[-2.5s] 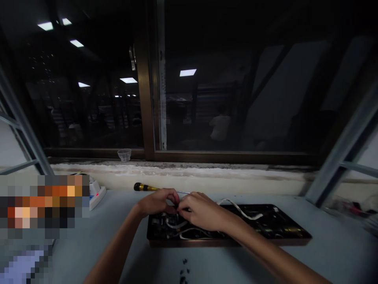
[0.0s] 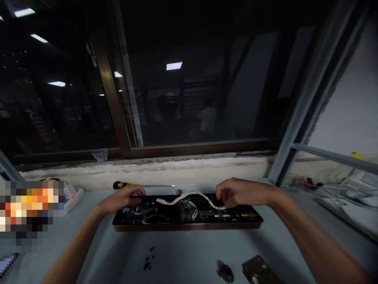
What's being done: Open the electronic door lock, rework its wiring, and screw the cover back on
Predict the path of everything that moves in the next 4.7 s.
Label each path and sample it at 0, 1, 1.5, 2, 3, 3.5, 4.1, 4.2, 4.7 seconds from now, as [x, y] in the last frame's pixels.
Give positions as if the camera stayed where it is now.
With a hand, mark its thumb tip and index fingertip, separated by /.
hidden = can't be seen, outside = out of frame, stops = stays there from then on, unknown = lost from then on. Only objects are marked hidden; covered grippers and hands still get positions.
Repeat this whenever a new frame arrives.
white lock cable: [194, 193] [180, 198] [178, 201] stops
small round dark lock part: [225, 272] [225, 272] [221, 272] [187, 209] [185, 212] stops
left hand: [142, 201]/[144, 200] [143, 201]/[143, 201] [159, 202]/[161, 196] [159, 200]/[159, 202] stops
right hand: [230, 205]/[220, 203] [219, 175]/[217, 176] outside/[216, 278] [189, 210]/[185, 209] [186, 210]/[180, 212] [186, 210]/[180, 211] [184, 211]/[180, 212] [184, 209]/[179, 207] outside/[252, 258]

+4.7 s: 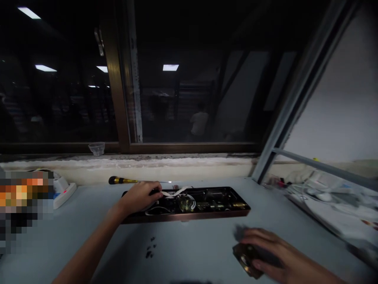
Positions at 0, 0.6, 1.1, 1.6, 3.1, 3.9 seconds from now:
small brass-coloured plate: [248, 260] [235, 252] [193, 196] [188, 201] [195, 201] [195, 201]
left hand: [163, 193]/[161, 195] [161, 195]/[161, 196] [162, 194]/[161, 195] [161, 195]/[161, 195] [156, 190]/[157, 190] [147, 215]/[154, 212]
right hand: [256, 262]/[241, 243] [226, 259]/[225, 253] [191, 198]/[187, 196] [188, 199]/[186, 200] [225, 189]/[216, 188] [227, 187]/[217, 184]

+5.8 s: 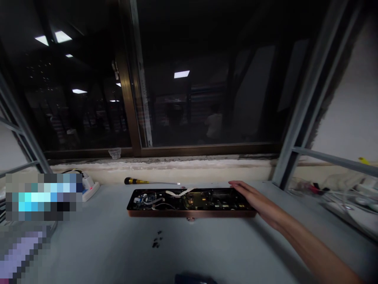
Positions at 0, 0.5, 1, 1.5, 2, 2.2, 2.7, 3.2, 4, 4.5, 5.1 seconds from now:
long black cover plate: hidden hidden [195, 234] [196, 151] [195, 153] [197, 147] [237, 125] [205, 141] [198, 146] [184, 161] [188, 175]
white lock cable: [181, 194] [181, 194] [181, 194] [181, 194] [194, 187] [199, 184] [193, 152] [189, 155] [188, 151] [192, 152] [194, 157]
right hand: [233, 183]/[229, 184] [244, 172]/[241, 169] [234, 279]/[205, 227] [223, 160]/[207, 137] [223, 160]/[212, 140] [222, 160]/[210, 139] [236, 150]/[233, 133] [225, 160]/[213, 140] [218, 164]/[205, 144] [204, 172]/[190, 150] [201, 180]/[190, 160]

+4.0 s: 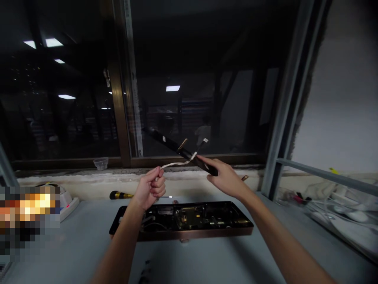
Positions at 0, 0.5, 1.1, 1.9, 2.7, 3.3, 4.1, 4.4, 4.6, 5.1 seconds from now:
long black cover plate: [190, 157] [176, 174] [181, 189] [182, 198] [177, 207] [175, 212] [183, 212] [184, 214] stops
white lock cable: [181, 163] [185, 164] [188, 169] [184, 173] [179, 179] [179, 206] stops
left hand: [161, 167]/[159, 177] [149, 170]/[149, 168] [171, 188]/[175, 186] [175, 188]/[175, 194] [169, 188]/[171, 192] [147, 227]/[159, 203] [162, 229]/[168, 208] [161, 235]/[166, 211] [157, 235]/[163, 212] [159, 236]/[163, 213]
right hand: [211, 176]/[198, 156] [197, 186]/[183, 162] [194, 195]/[183, 173] [193, 209]/[185, 183] [178, 222]/[172, 197] [180, 229]/[175, 203] [203, 237]/[188, 204] [204, 239]/[190, 207] [201, 241]/[188, 208] [202, 235]/[189, 209]

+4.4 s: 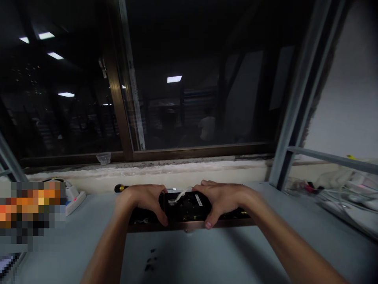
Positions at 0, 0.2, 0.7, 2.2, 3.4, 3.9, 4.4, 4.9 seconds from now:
left hand: [165, 226]/[169, 203] [160, 227]/[166, 204] [162, 227]/[166, 204] [131, 200]/[133, 195] [134, 205]/[130, 194] [138, 214]/[132, 199] stops
right hand: [209, 230]/[193, 198] [205, 232]/[192, 200] [206, 226]/[193, 200] [241, 195]/[230, 191] [232, 198]/[231, 197] [235, 207]/[233, 195] [236, 207]/[233, 194] [239, 205]/[233, 193]

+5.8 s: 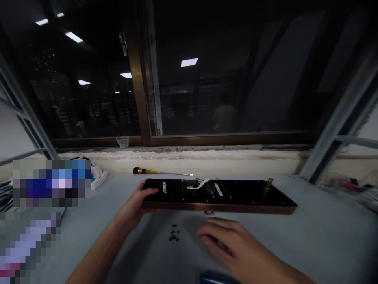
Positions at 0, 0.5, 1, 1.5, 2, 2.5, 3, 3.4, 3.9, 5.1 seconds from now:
long black cover plate: [211, 192] [209, 191] [209, 193] [210, 193] [204, 198] [208, 194] [206, 196] [205, 199] [216, 187] [206, 195]
small black screw: hidden hidden [181, 222] [178, 230] [193, 197] [201, 180] [196, 187] [191, 193] [184, 202] [213, 196]
left hand: [158, 188]/[155, 181] [154, 183]/[154, 182] [150, 186]/[153, 180] [143, 198]/[150, 178] [143, 197]/[150, 177] [145, 194]/[150, 177] [143, 200]/[149, 178] [146, 190]/[150, 179] [147, 195]/[150, 181] [148, 193]/[151, 180]
right hand: [205, 235]/[198, 242] [183, 228]/[177, 235] [187, 225]/[182, 231] [181, 231]/[178, 237] [194, 199]/[194, 205] [198, 179]/[205, 183] [195, 188]/[199, 190] [192, 194]/[194, 197] [186, 201]/[184, 207] [216, 198]/[213, 202]

